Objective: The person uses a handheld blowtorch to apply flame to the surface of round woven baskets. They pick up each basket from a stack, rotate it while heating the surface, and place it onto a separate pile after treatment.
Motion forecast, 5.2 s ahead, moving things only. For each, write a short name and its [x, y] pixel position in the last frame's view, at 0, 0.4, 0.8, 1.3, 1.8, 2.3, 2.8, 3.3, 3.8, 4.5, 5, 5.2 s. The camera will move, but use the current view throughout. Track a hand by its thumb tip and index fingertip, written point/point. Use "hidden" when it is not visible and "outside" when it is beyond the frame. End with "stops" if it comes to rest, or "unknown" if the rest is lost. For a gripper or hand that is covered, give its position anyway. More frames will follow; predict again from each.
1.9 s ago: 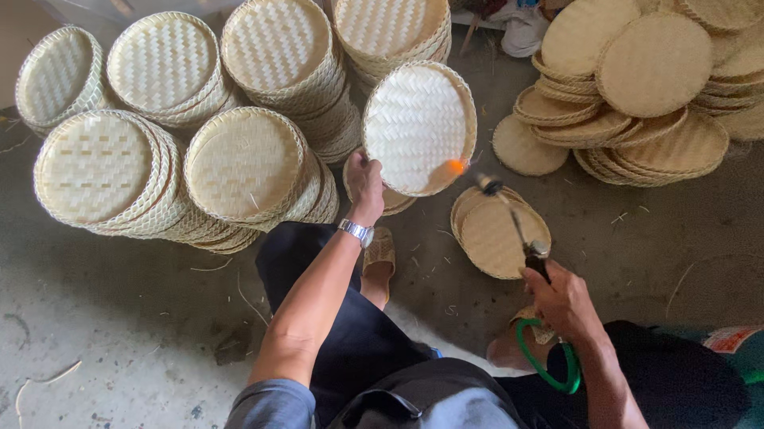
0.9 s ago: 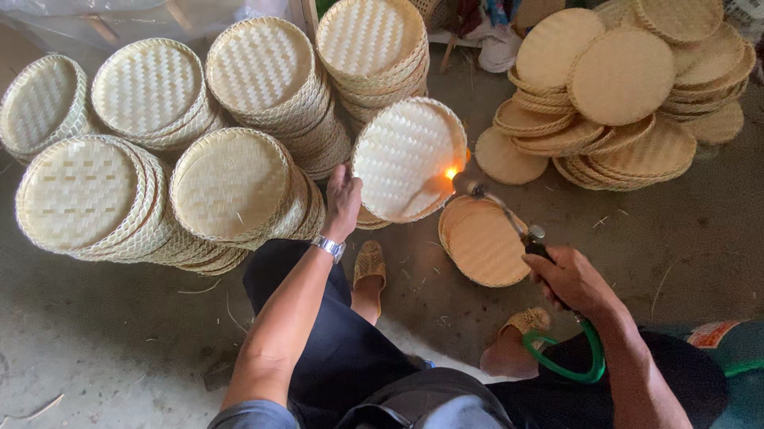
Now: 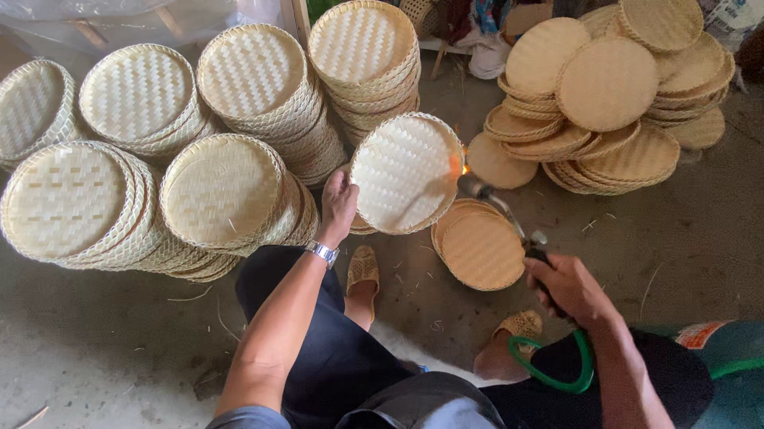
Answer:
blowtorch with green hose: [529, 244] [497, 223] [556, 239] [515, 251] [495, 247] [479, 264] [485, 272] [513, 253] [528, 248] [537, 248] [540, 241] [537, 240]
round woven bamboo basket: [406, 173] [424, 193] [422, 219] [407, 190] [417, 199] [414, 178] [384, 152] [380, 144] [384, 137] [393, 167] [395, 189] [399, 192]
left hand: [355, 184]/[357, 184] [376, 193]/[365, 158] [409, 228]/[409, 200] [399, 196]/[392, 198] [384, 190]/[388, 191] [373, 183]/[379, 181] [338, 174]/[346, 168] [329, 167]/[337, 159] [317, 156]/[324, 148] [332, 151]/[339, 148] [351, 165]/[358, 165] [362, 169]/[370, 167]
right hand: [526, 254]/[533, 281] [498, 240]/[502, 263] [552, 254]/[550, 277] [514, 270]/[516, 289] [493, 266]/[498, 288] [484, 278]/[490, 296] [490, 288]/[496, 308] [511, 273]/[513, 296] [529, 266]/[529, 290] [542, 264]/[543, 290] [544, 256]/[545, 283] [542, 254]/[543, 279]

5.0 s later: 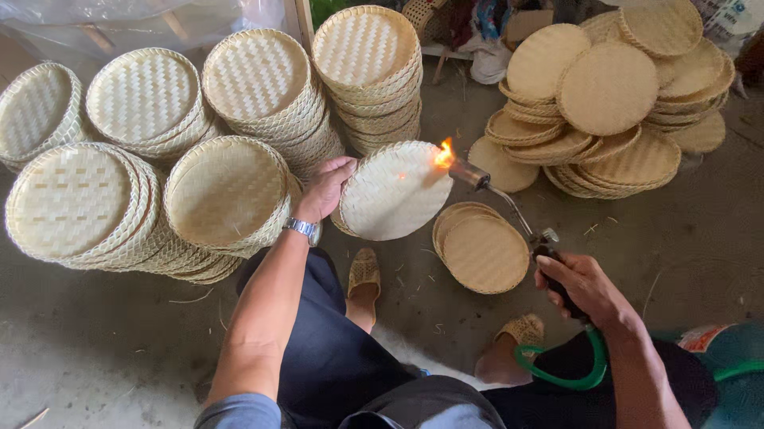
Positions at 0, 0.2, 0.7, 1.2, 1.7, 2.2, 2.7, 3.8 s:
blowtorch with green hose: [538, 244] [536, 243] [527, 235] [506, 262] [514, 258] [562, 229] [574, 233] [569, 229]
round woven bamboo basket: [396, 191] [400, 194] [410, 195] [418, 176] [403, 174] [379, 193] [355, 192] [356, 194]
left hand: [354, 165]/[360, 165] [365, 169]/[372, 167] [390, 184]/[394, 181] [374, 167]/[379, 167] [366, 167]/[367, 165] [396, 210]/[394, 212] [376, 224]/[374, 212] [454, 266]/[448, 270]
right hand: [542, 259]/[542, 286] [540, 257]/[541, 282] [527, 252]/[533, 278] [512, 278]/[523, 303] [519, 273]/[527, 295] [560, 242]/[560, 263] [577, 245]/[574, 265] [569, 242]/[565, 260]

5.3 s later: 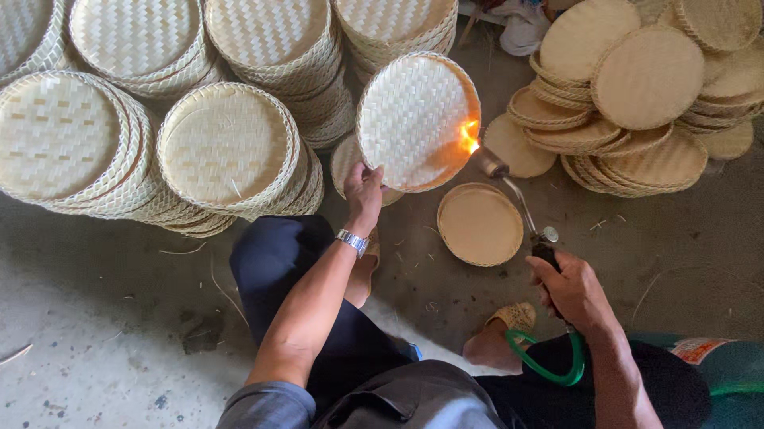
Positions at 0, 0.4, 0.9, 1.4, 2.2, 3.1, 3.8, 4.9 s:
blowtorch with green hose: [540, 242] [551, 242] [568, 233] [566, 235] [536, 223] [521, 264] [548, 223] [578, 223]
round woven bamboo basket: [419, 122] [426, 136] [433, 149] [436, 162] [435, 177] [424, 139] [448, 160] [482, 249]
left hand: [381, 168]/[380, 170] [383, 170]/[379, 177] [382, 174]/[377, 177] [384, 177]/[377, 177] [390, 180]/[384, 178] [385, 169]/[386, 176] [410, 204]/[411, 194] [436, 198]/[431, 197]
right hand: [532, 261]/[537, 283] [549, 258]/[555, 283] [563, 251]/[564, 277] [564, 252]/[564, 277] [537, 243]/[539, 266] [516, 282]/[517, 304] [525, 233]/[525, 244] [557, 247]/[564, 254]

